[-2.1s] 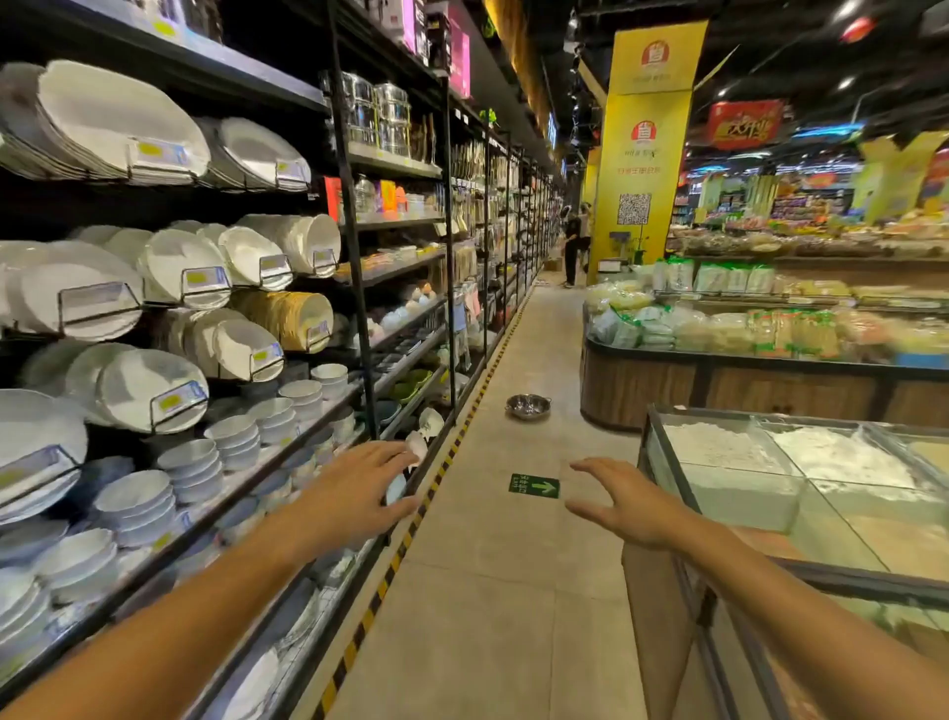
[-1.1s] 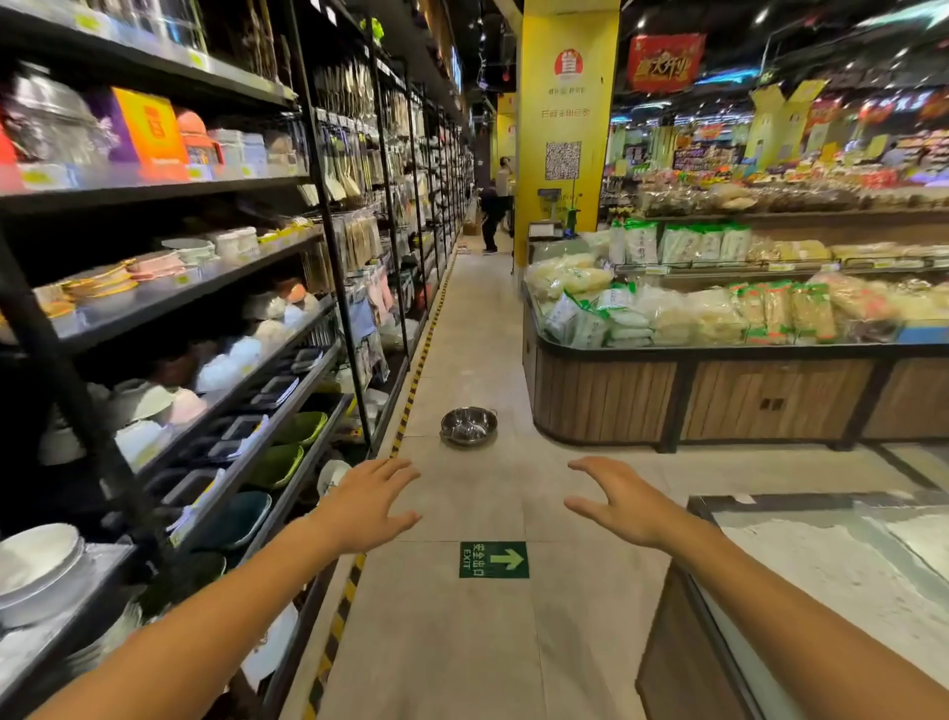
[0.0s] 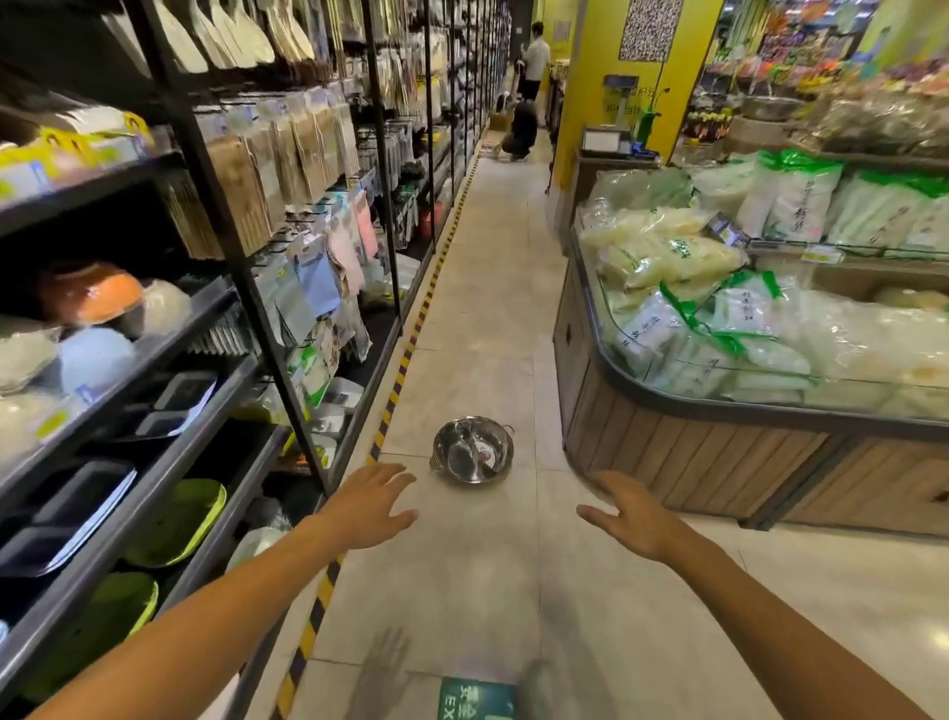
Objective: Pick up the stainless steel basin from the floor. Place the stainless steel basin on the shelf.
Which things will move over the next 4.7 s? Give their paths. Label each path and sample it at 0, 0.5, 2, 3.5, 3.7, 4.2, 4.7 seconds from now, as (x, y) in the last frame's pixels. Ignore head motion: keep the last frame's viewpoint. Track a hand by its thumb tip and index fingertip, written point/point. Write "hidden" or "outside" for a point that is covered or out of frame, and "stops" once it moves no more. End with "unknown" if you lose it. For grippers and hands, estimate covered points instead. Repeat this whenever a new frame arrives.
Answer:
divided stainless steel basin with handles: (473, 450) (473, 450) (472, 446) (405, 258) (388, 266) (387, 356) (454, 694)
left hand: (421, 504)/(416, 466) (457, 366)/(443, 365) (453, 470)/(429, 462) (373, 280)/(325, 264) (370, 297)/(317, 286) (434, 411)/(392, 443) outside
right hand: (576, 496)/(584, 470) (545, 353)/(547, 348) (499, 438)/(504, 423) (439, 241)/(430, 220) (415, 242)/(396, 223) (376, 311)/(321, 291) (358, 553)/(238, 545)

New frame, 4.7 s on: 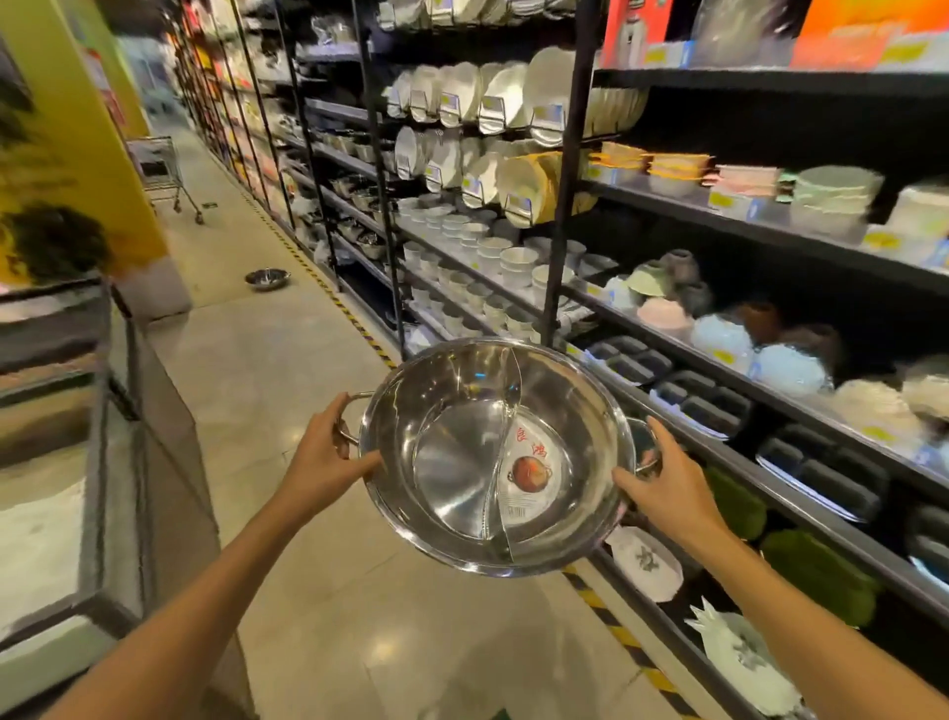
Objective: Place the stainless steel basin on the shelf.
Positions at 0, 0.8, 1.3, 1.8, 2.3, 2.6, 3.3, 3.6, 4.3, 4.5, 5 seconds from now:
divided stainless steel basin with handles: (498, 456) (334, 274) (281, 221) (278, 184) (269, 164) (276, 152) (295, 130) (297, 111) (339, 92) (349, 92) (370, 97)
left hand: (385, 458)/(358, 391) (270, 286)/(226, 261) (231, 221)/(209, 200) (234, 186)/(209, 171) (233, 162)/(223, 145) (242, 147)/(238, 137) (270, 120)/(269, 109) (277, 103)/(279, 93) (322, 77)/(327, 72) (332, 79)/(335, 75) (355, 86)/(358, 86)
right hand: (606, 468)/(648, 415) (397, 263)/(411, 239) (330, 214)/(345, 195) (317, 180)/(328, 166) (304, 162)/(315, 151) (307, 154)/(321, 143) (319, 132)/(333, 123) (315, 110)/(326, 99) (353, 85)/(360, 84) (361, 82)/(371, 84) (384, 89)/(388, 91)

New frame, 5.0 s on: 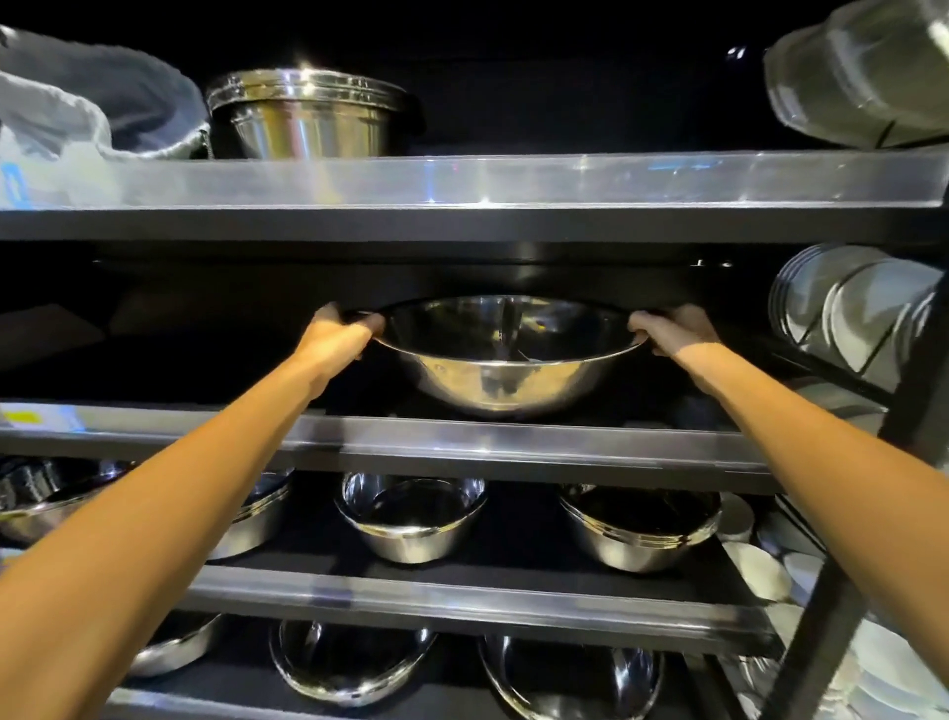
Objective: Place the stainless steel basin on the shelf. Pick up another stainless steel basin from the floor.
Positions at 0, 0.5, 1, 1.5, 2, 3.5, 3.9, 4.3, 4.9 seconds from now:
left hand: (377, 321)/(365, 316) (393, 333)/(370, 327) (435, 364)/(414, 332) (443, 375)/(430, 338) (75, 539)/(103, 462) outside outside outside outside
right hand: (632, 324)/(632, 325) (622, 331)/(628, 339) (570, 373)/(607, 337) (589, 374)/(618, 328) (264, 502)/(273, 422) outside outside outside outside

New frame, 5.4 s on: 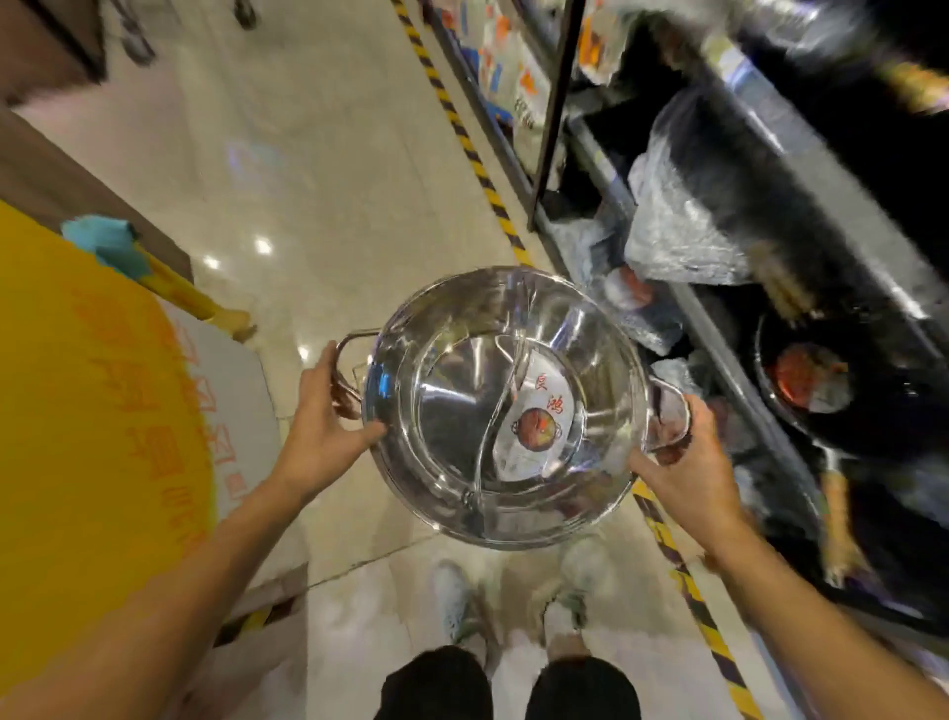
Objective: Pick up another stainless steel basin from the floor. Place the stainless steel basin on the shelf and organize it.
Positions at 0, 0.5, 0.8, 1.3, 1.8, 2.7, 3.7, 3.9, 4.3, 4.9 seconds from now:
divided stainless steel basin with handles: (507, 407) (794, 674) hidden hidden hidden hidden hidden hidden hidden hidden
left hand: (397, 426)/(338, 344) (463, 687)/(352, 436) unknown
right hand: (621, 455)/(672, 395) outside unknown

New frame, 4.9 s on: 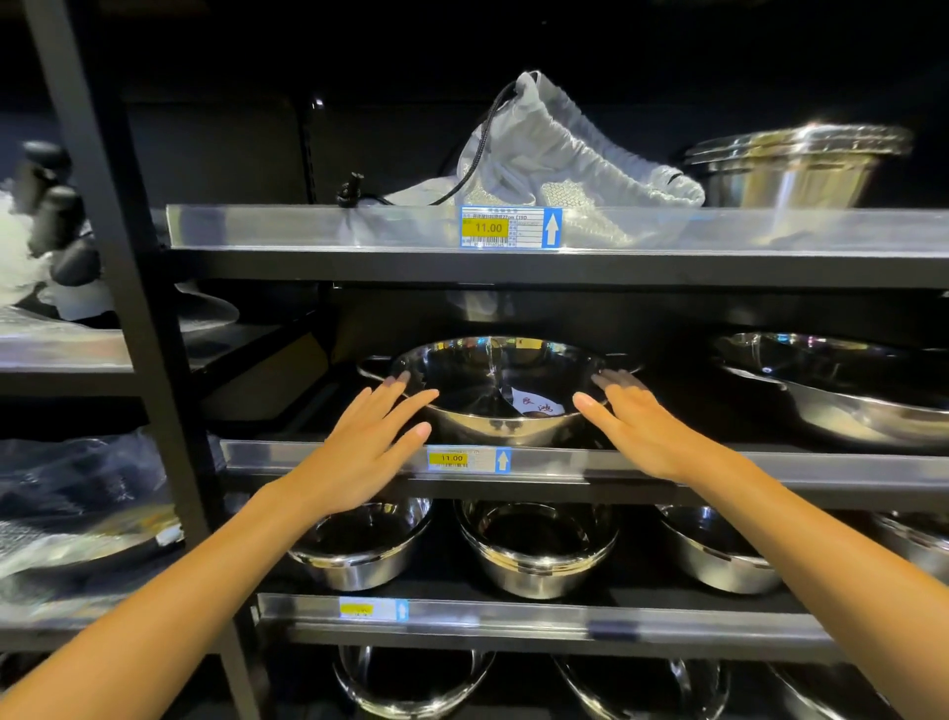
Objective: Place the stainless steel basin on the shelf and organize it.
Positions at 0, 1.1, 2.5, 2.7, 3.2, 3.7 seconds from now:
left hand: (421, 425)/(429, 386) (503, 439)/(506, 374) (853, 412)/(815, 384) (881, 423)/(846, 385) (877, 425)/(849, 379) (877, 431)/(852, 384)
right hand: (579, 402)/(593, 376) (644, 420)/(657, 371) outside outside outside outside

